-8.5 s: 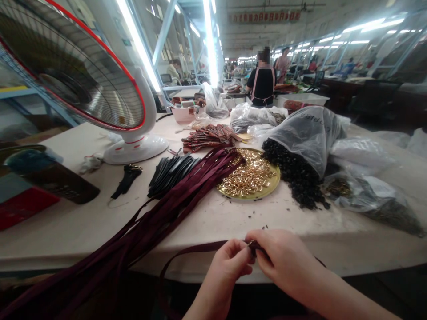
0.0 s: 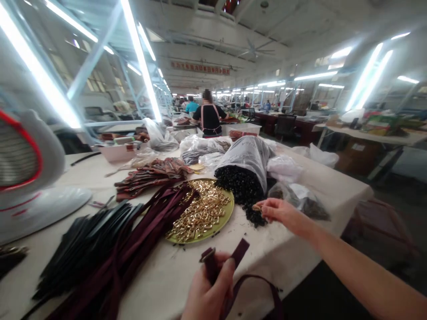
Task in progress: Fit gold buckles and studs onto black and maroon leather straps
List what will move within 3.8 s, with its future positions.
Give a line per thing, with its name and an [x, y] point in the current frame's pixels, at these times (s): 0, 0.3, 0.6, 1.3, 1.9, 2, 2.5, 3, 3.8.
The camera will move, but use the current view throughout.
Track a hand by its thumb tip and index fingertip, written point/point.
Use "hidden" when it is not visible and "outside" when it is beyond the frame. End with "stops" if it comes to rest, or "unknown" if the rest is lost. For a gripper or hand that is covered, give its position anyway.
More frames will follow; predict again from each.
maroon strap with slider buckle: [211, 265] [187, 284] [191, 288] [194, 275] [185, 292] [204, 291] [189, 278] [195, 278] [206, 300]
metal snap hook: [258, 207] [229, 252] [218, 273] [214, 316] outside outside outside outside outside
left hand: [236, 259]/[230, 263] [215, 267]/[211, 272] [216, 276]/[212, 285] [208, 266]/[213, 270] [204, 281]/[210, 273] [204, 286]/[209, 262] [189, 278]/[195, 254] [187, 280]/[192, 255] outside/[195, 297]
right hand: [261, 210]/[263, 215] [234, 248]/[238, 252] [216, 285]/[218, 265] [229, 247]/[223, 256] [239, 267]/[235, 281] [224, 280]/[227, 294] [197, 273]/[203, 287] [193, 273]/[196, 287] [214, 308]/[208, 307]

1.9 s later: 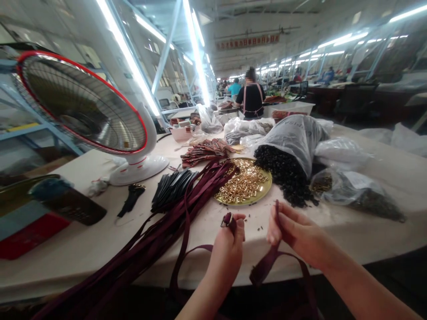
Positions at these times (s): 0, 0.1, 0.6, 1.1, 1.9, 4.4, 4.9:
maroon strap with slider buckle: [230, 222] [242, 226] [231, 218] [235, 219] [244, 228] [162, 299] [234, 314]
metal snap hook: [254, 276] [255, 273] [258, 262] [261, 253] [266, 249] hidden outside
left hand: [242, 221]/[246, 220] [241, 225]/[246, 212] [231, 219]/[235, 207] [229, 221]/[233, 207] [239, 242]/[236, 227] unknown
right hand: [271, 216]/[267, 225] [258, 221]/[259, 232] [237, 214]/[241, 225] [235, 213]/[236, 223] [250, 231]/[245, 232] [307, 288]/[302, 285] [387, 271]/[374, 261]

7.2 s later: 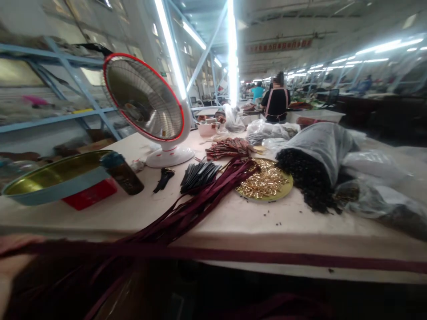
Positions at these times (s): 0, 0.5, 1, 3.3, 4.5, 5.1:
maroon strap with slider buckle: hidden [257, 206] [253, 196] [258, 199] [236, 206] [241, 208]
metal snap hook: hidden hidden hidden [314, 185] [252, 207] hidden

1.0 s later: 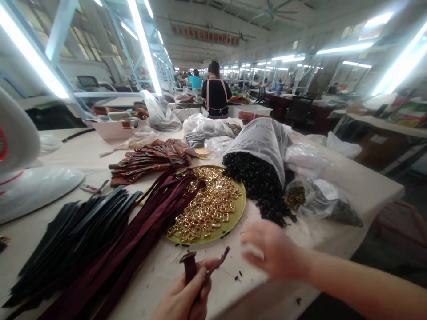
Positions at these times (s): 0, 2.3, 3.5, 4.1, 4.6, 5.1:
maroon strap with slider buckle: [191, 268] [193, 315] outside outside outside hidden
metal snap hook: hidden [276, 211] outside hidden hidden hidden
left hand: [215, 268]/[221, 263] [235, 302]/[222, 318] outside outside unknown
right hand: [246, 248]/[245, 246] [279, 204]/[281, 210] outside outside unknown

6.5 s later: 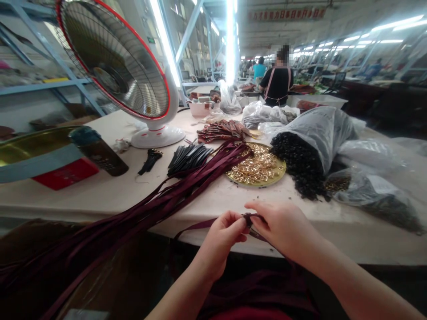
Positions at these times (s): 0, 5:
left hand: [247, 220]/[246, 227] [147, 200]/[171, 196]

